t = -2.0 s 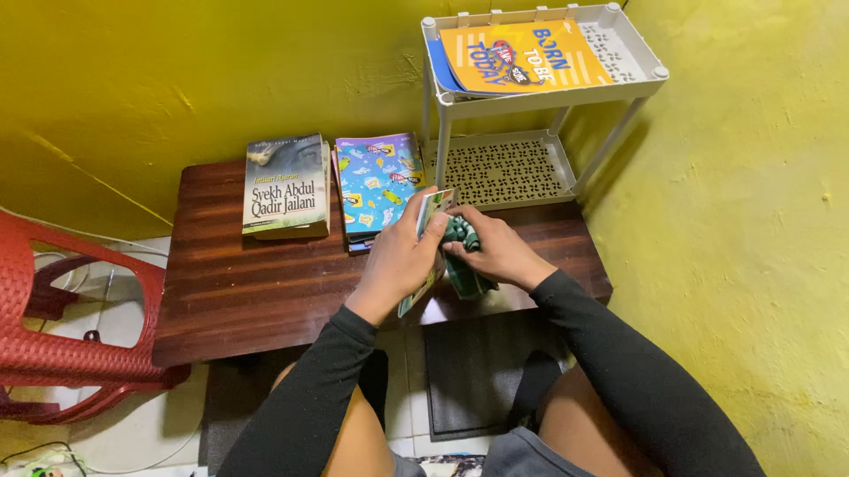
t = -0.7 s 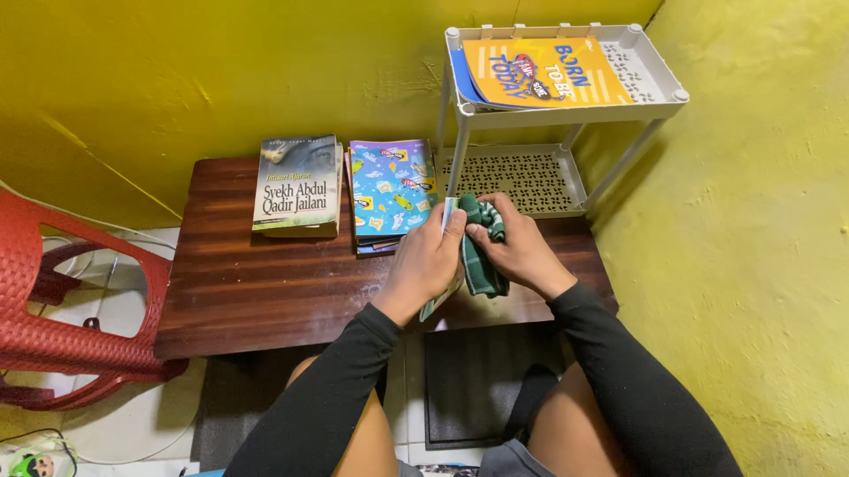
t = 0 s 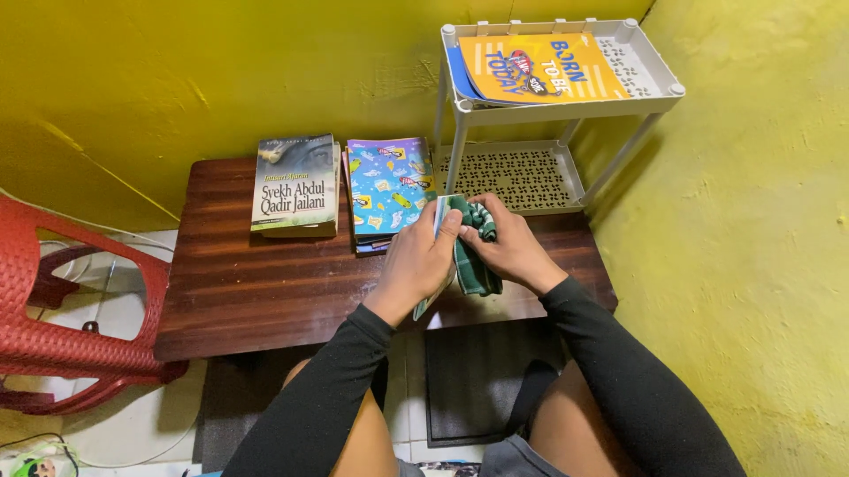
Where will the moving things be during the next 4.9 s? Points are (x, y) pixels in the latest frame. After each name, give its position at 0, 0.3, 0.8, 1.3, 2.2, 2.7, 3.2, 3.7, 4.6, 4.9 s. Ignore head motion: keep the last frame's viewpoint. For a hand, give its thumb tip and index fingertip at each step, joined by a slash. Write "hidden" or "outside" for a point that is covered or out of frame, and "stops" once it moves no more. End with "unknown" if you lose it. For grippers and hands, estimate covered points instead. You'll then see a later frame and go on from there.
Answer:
left hand: (457, 211)/(449, 208) (456, 212)/(456, 212) (476, 220)/(473, 217) (464, 212)/(467, 211) (460, 212)/(459, 206) stops
right hand: (465, 230)/(467, 203) (464, 235)/(465, 203) (484, 234)/(486, 207) (474, 241)/(475, 210) (471, 242)/(471, 212) (469, 245)/(469, 214) (469, 244)/(469, 214) (462, 248)/(461, 215) (468, 244)/(467, 216) (461, 249)/(460, 218)

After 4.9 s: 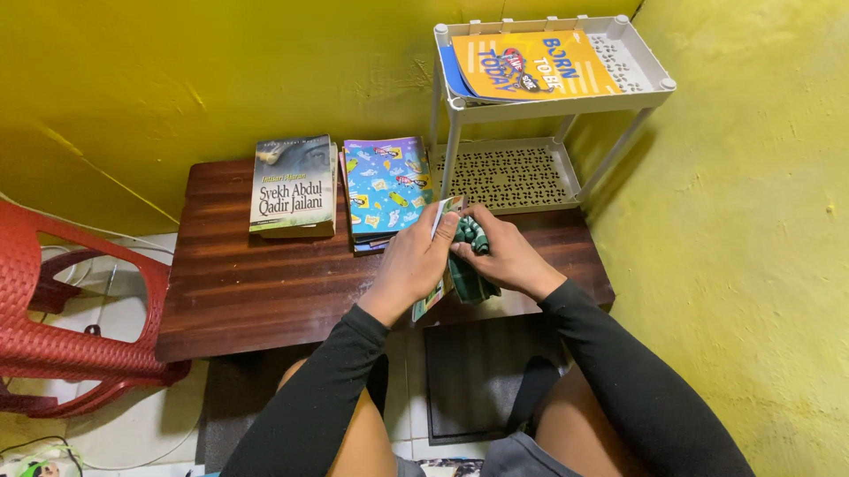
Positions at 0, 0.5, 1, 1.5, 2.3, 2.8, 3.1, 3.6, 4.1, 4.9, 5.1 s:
right hand: (458, 246)/(456, 216) (461, 248)/(459, 217) (461, 246)/(459, 216) (463, 241)/(463, 213) (457, 249)/(457, 223) (447, 258)/(447, 231) (458, 246)/(457, 219) stops

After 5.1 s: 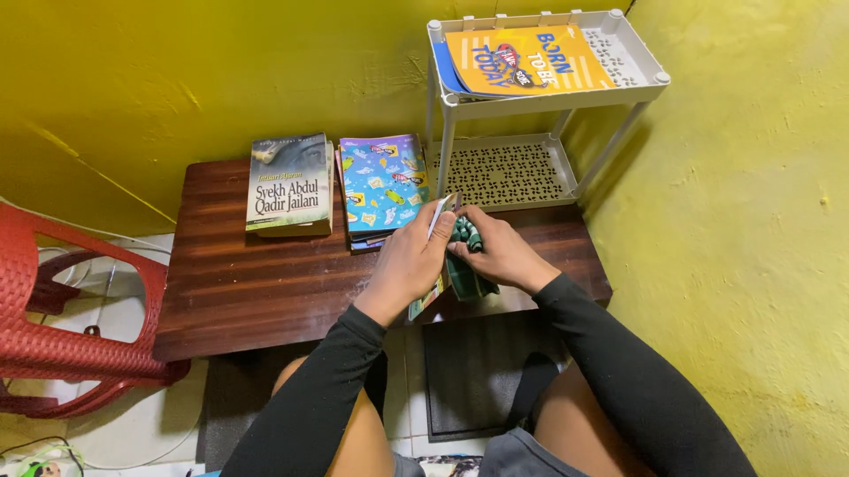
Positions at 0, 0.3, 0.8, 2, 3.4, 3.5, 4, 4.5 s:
green checkered cloth: (466, 256) (463, 258) (476, 245) (480, 243) (477, 244) stops
left hand: (444, 208)/(445, 200) (446, 209)/(448, 203) (444, 202)/(453, 193) (448, 206)/(455, 199) (456, 211)/(461, 207) (453, 209)/(456, 208) stops
right hand: (454, 246)/(452, 218) (453, 249)/(449, 217) (467, 234)/(469, 197) (471, 232)/(474, 202) (469, 232)/(469, 205) (464, 239)/(462, 209) stops

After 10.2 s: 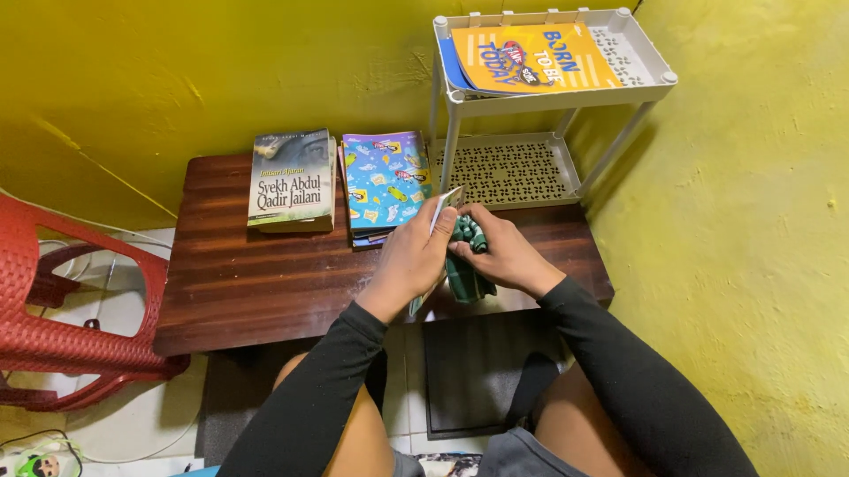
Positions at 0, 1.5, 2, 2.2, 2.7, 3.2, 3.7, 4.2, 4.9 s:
thin colorful children's book: (436, 252) (437, 252) (436, 252) (437, 253) (437, 252) (434, 258) (435, 277) (445, 266) (437, 267)
left hand: (450, 206)/(452, 199) (451, 208)/(453, 200) (446, 205)/(450, 197) (449, 206)/(451, 198) (450, 207)/(450, 199) (440, 198)/(441, 216) (434, 224)/(429, 227) (463, 199)/(448, 206) (433, 201)/(442, 212)
right hand: (456, 246)/(451, 213) (463, 240)/(460, 210) (457, 244)/(454, 212) (461, 239)/(460, 210) (461, 240)/(459, 210) (454, 246)/(449, 214) (444, 256)/(438, 225) (461, 238)/(455, 207) (461, 239)/(458, 206)

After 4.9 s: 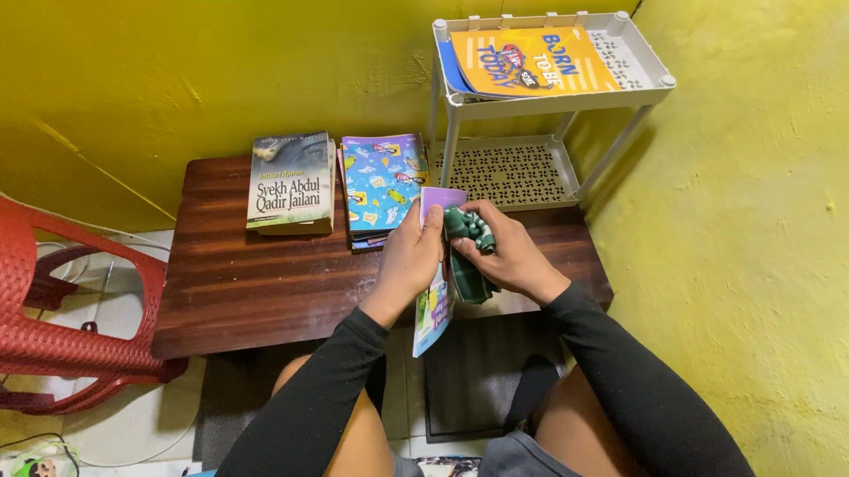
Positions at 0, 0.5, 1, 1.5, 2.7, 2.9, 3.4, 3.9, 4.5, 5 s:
green checkered cloth: (468, 252) (475, 244) (467, 252) (474, 247) (477, 245) (468, 254) (472, 249) (476, 244) (483, 243) (488, 242)
left hand: (433, 204)/(442, 215) (433, 206)/(440, 202) (434, 207)/(440, 200) (436, 208)/(442, 200) (441, 210)/(448, 205) (438, 205)/(438, 199) (440, 209)/(445, 203) (442, 211)/(447, 205) (441, 211)/(444, 203) (445, 209)/(451, 206)
right hand: (461, 243)/(458, 209) (467, 233)/(465, 202) (461, 243)/(456, 209) (465, 237)/(463, 206) (469, 231)/(466, 201) (460, 244)/(456, 212) (464, 241)/(460, 209) (465, 236)/(464, 204) (469, 227)/(460, 204) (475, 228)/(470, 203)

